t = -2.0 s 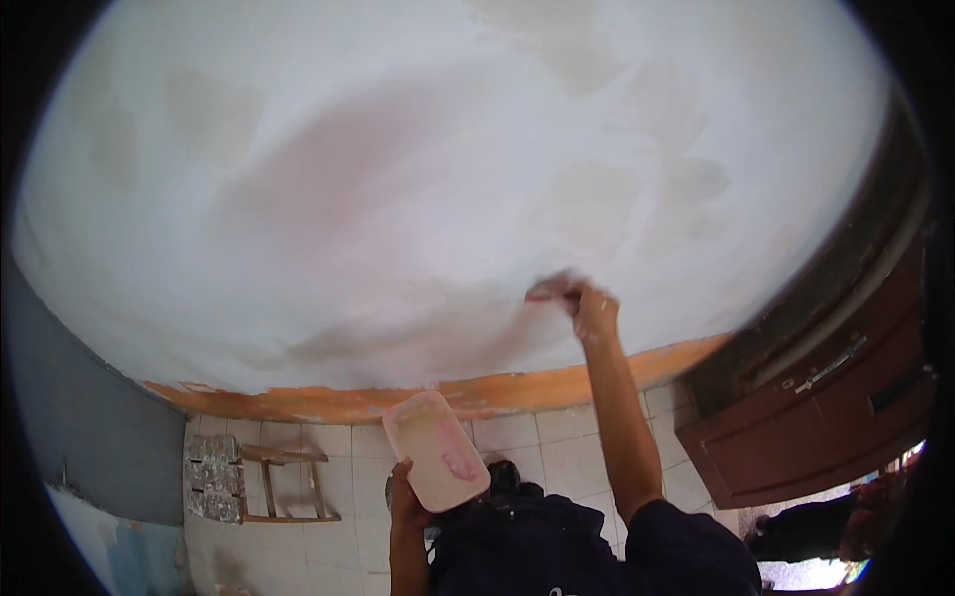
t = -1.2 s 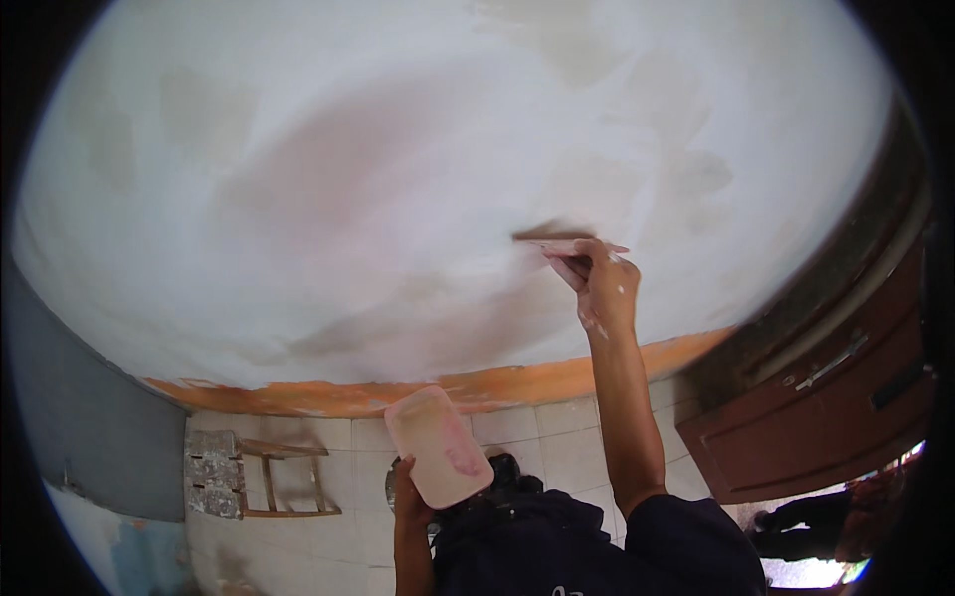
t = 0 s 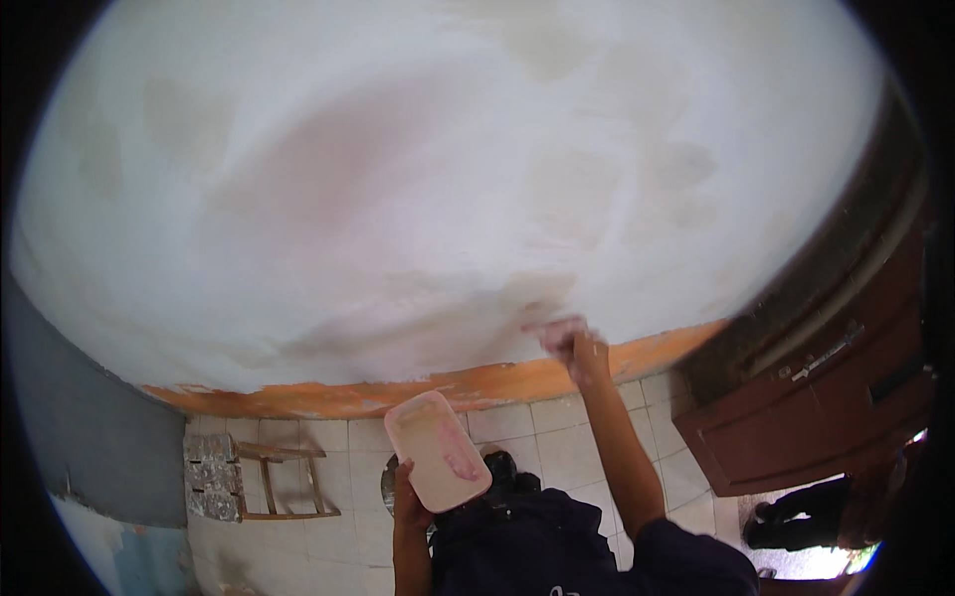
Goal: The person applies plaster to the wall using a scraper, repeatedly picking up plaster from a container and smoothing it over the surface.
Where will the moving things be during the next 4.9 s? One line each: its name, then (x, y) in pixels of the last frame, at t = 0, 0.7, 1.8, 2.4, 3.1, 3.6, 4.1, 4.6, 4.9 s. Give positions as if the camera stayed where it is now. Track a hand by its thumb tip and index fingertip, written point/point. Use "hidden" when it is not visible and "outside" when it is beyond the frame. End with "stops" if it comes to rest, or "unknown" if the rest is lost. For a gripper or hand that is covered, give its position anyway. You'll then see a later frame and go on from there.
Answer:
pink plastic plaster container: (437, 451) (479, 449) (505, 433) (507, 437) (513, 443) (513, 439) (505, 437) stops
red plastic scraper: (558, 331) (566, 397) (507, 450) (509, 452) (510, 449) (513, 446) (519, 440) (502, 449) (505, 442)
left hand: (405, 459)/(428, 444) (453, 458)/(468, 440) (485, 455)/(471, 433) (486, 454)/(477, 433) (488, 462)/(496, 436) (484, 452)/(496, 429) (474, 454)/(486, 430) stops
right hand: (574, 325)/(562, 332) (592, 409)/(581, 407) (521, 467)/(523, 444) (509, 466)/(517, 453) (523, 467)/(527, 451) (519, 469)/(523, 452) (523, 464)/(527, 449) (508, 466)/(514, 451) (516, 461)/(524, 445)

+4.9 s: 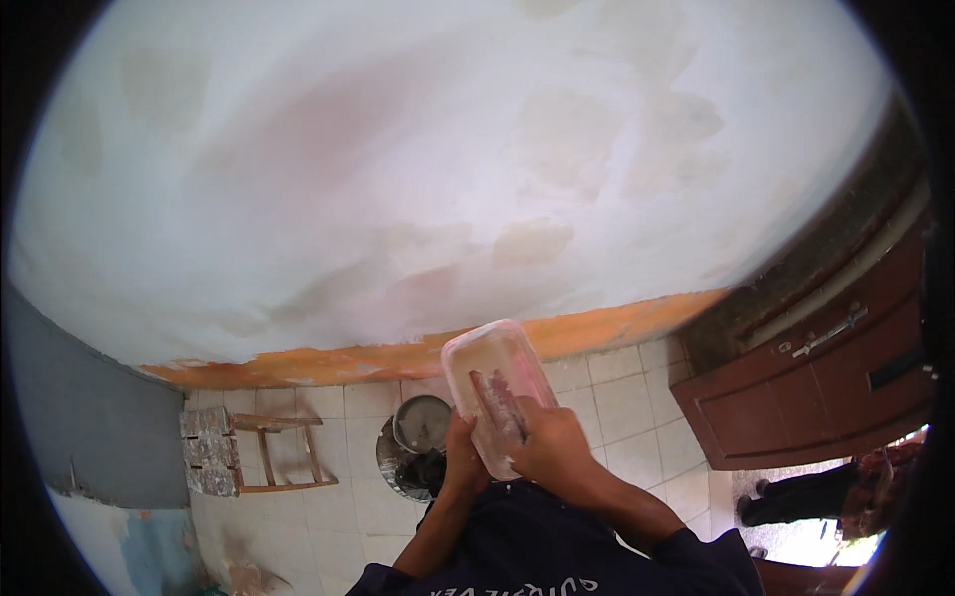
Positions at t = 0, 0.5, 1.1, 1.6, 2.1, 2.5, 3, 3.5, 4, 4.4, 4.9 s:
pink plastic plaster container: (500, 398) (499, 397) (500, 400) (498, 402) (501, 401) (498, 399) (511, 400) (519, 407) (523, 406) (476, 400) (426, 415)
red plastic scraper: (498, 407) (492, 408) (530, 386) (528, 396) (503, 409) (507, 407) (556, 380) (588, 384) (615, 344) (577, 350) (576, 272)
left hand: (466, 413)/(484, 388) (464, 414)/(483, 391) (465, 415)/(481, 394) (468, 419)/(491, 396) (463, 419)/(493, 396) (464, 413)/(491, 393) (474, 408)/(490, 392) (481, 410)/(497, 392) (482, 409)/(504, 396) (442, 407)/(465, 394) (395, 424)/(416, 410)
right hand: (510, 428)/(519, 411) (500, 429)/(508, 412) (543, 405)/(550, 394) (532, 424)/(540, 404) (510, 434)/(519, 416) (513, 421)/(523, 408) (577, 376)/(580, 372) (607, 369)/(620, 369) (642, 331)/(635, 329) (593, 365)/(584, 352) (591, 277)/(576, 276)

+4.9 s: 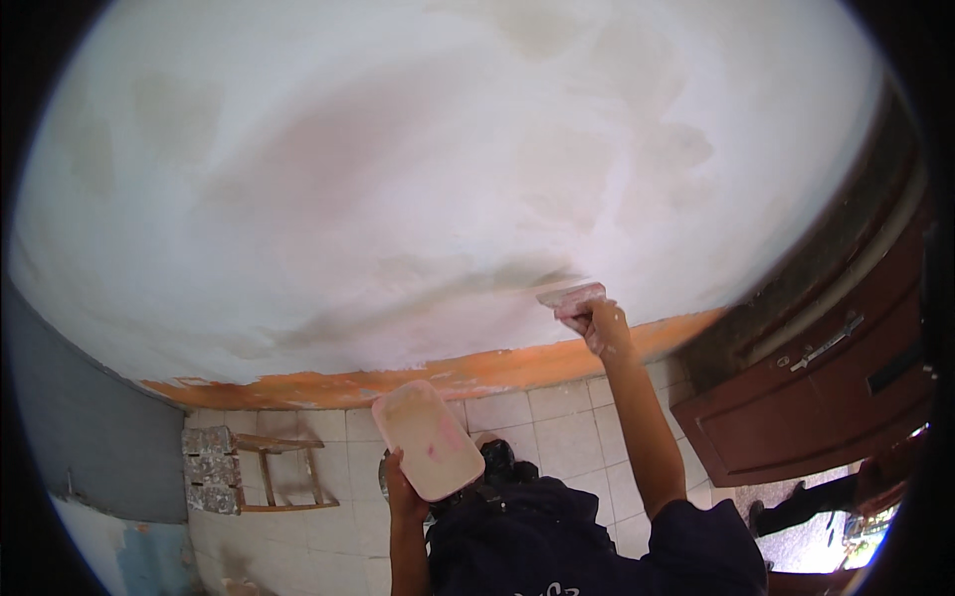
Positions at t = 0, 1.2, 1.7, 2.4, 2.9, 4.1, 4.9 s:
pink plastic plaster container: (428, 440) (439, 435) (443, 434) (446, 440) (443, 439) (518, 431) (526, 420)
red plastic scraper: (571, 299) (581, 333) (616, 282) (578, 323) (603, 247) (580, 349) (586, 432)
left hand: (398, 448)/(418, 435) (408, 446)/(428, 431) (414, 445)/(433, 429) (414, 451)/(437, 436) (410, 448)/(434, 435) (497, 435)/(484, 413) (503, 423)/(493, 406)
right hand: (586, 304)/(571, 303) (595, 324)/(583, 330) (638, 295)/(623, 291) (595, 319)/(580, 321) (629, 261)/(611, 254) (586, 334)/(574, 322) (594, 414)/(576, 406)

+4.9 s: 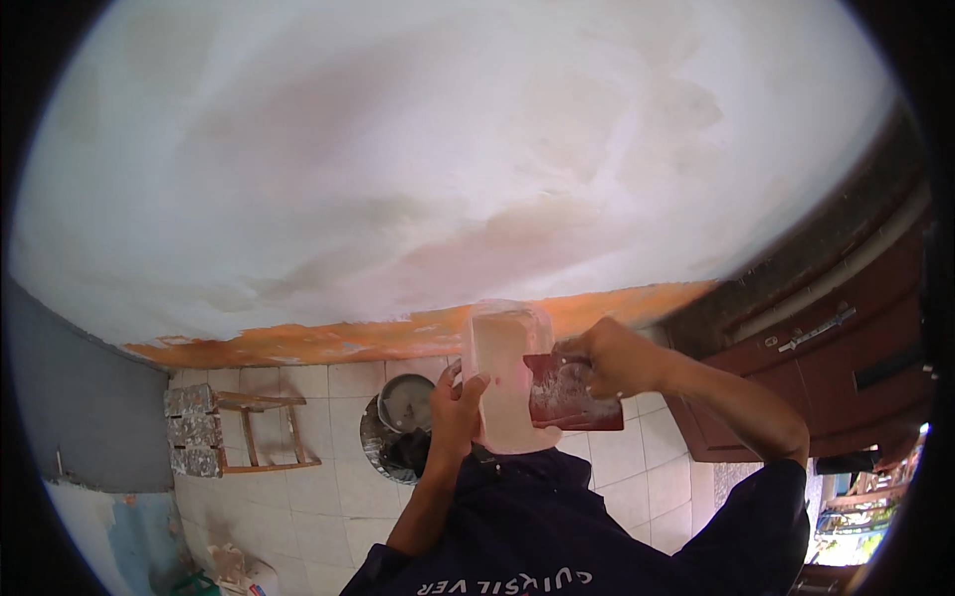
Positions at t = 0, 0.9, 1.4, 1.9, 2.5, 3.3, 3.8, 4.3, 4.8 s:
pink plastic plaster container: (510, 377) (474, 372) (429, 389) (406, 393) (404, 403) (403, 400) (403, 398) (436, 384) (461, 376)
red plastic scraper: (573, 392) (577, 343) (571, 230) (619, 189) (603, 154) (594, 213) (545, 122) (554, 311) (578, 322)
left hand: (486, 378)/(476, 361) (448, 375)/(451, 367) (402, 395)/(411, 390) (378, 401)/(389, 395) (375, 411)/(386, 403) (376, 405)/(387, 400) (375, 404)/(384, 396) (404, 393)/(418, 389) (427, 383)/(437, 363)
right hand: (582, 373)/(564, 364) (603, 345)/(587, 342) (582, 244)/(572, 243) (634, 215)/(622, 225) (612, 184)/(602, 190) (599, 249)/(591, 247) (553, 107)/(548, 119) (573, 345)/(564, 343) (594, 359)/(593, 346)

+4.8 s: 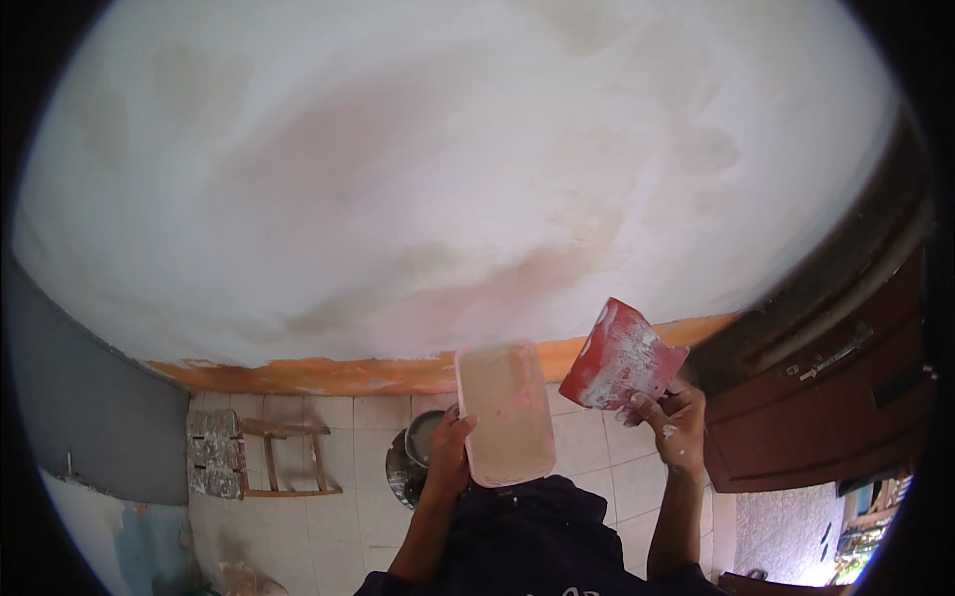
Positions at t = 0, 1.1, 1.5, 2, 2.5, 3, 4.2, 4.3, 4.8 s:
pink plastic plaster container: (504, 413) (538, 423) (537, 417) (540, 419) (547, 420) (555, 419) (547, 418) stops
red plastic scraper: (621, 361) (635, 379) (586, 413) (570, 413) (559, 425) (567, 409) (564, 420) (556, 423) (552, 414)
left hand: (472, 419)/(480, 401) (507, 434)/(515, 414) (523, 441)/(512, 410) (525, 443)/(513, 413) (529, 443)/(517, 412) (535, 443)/(525, 412) (521, 437)/(528, 409) stops
right hand: (636, 395)/(634, 383) (661, 395)/(654, 389) (605, 442)/(606, 415) (596, 444)/(595, 428) (579, 452)/(575, 429) (582, 441)/(587, 414) (577, 448)/(580, 431) (572, 446)/(575, 429) (566, 448)/(568, 424)

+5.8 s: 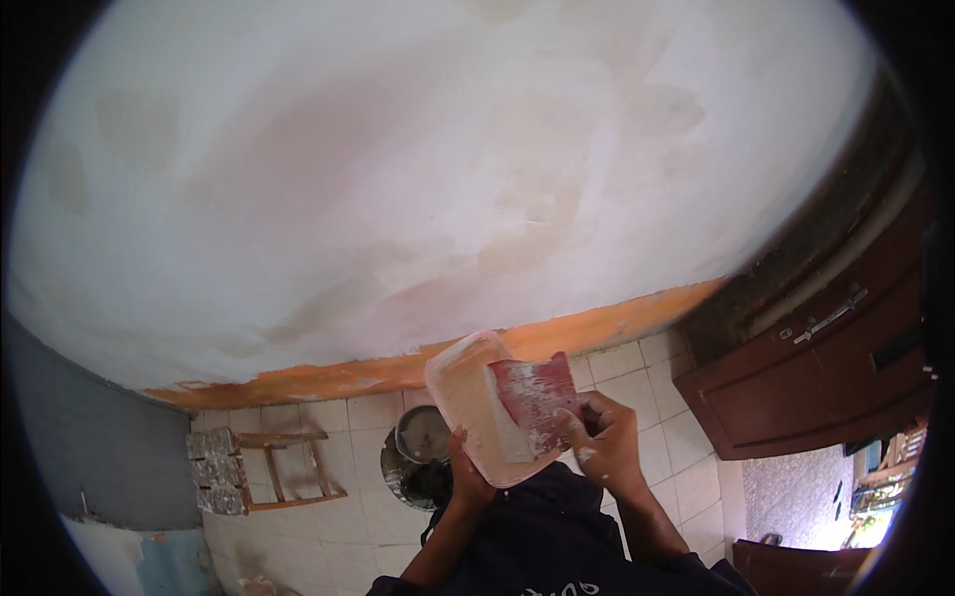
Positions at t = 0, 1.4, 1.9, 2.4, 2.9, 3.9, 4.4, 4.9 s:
pink plastic plaster container: (491, 408) (513, 407) (511, 407) (518, 403) (525, 396) (477, 404) (458, 418) (454, 422)
red plastic scraper: (533, 401) (598, 385) (608, 327) (575, 367) (586, 416) (579, 338) (583, 313) (551, 300)
left hand: (457, 427)/(485, 405) (473, 413)/(496, 399) (473, 405)/(495, 398) (486, 400)/(492, 390) (495, 391)/(498, 383) (443, 405)/(464, 400) (426, 423)/(449, 411) (424, 429)/(447, 416)
right hand: (558, 418)/(560, 411) (619, 373)/(628, 371) (629, 317)/(626, 315) (578, 340)/(553, 327) (594, 385)/(566, 379) (598, 365)/(589, 355) (586, 327)/(580, 322) (555, 304)/(549, 303)

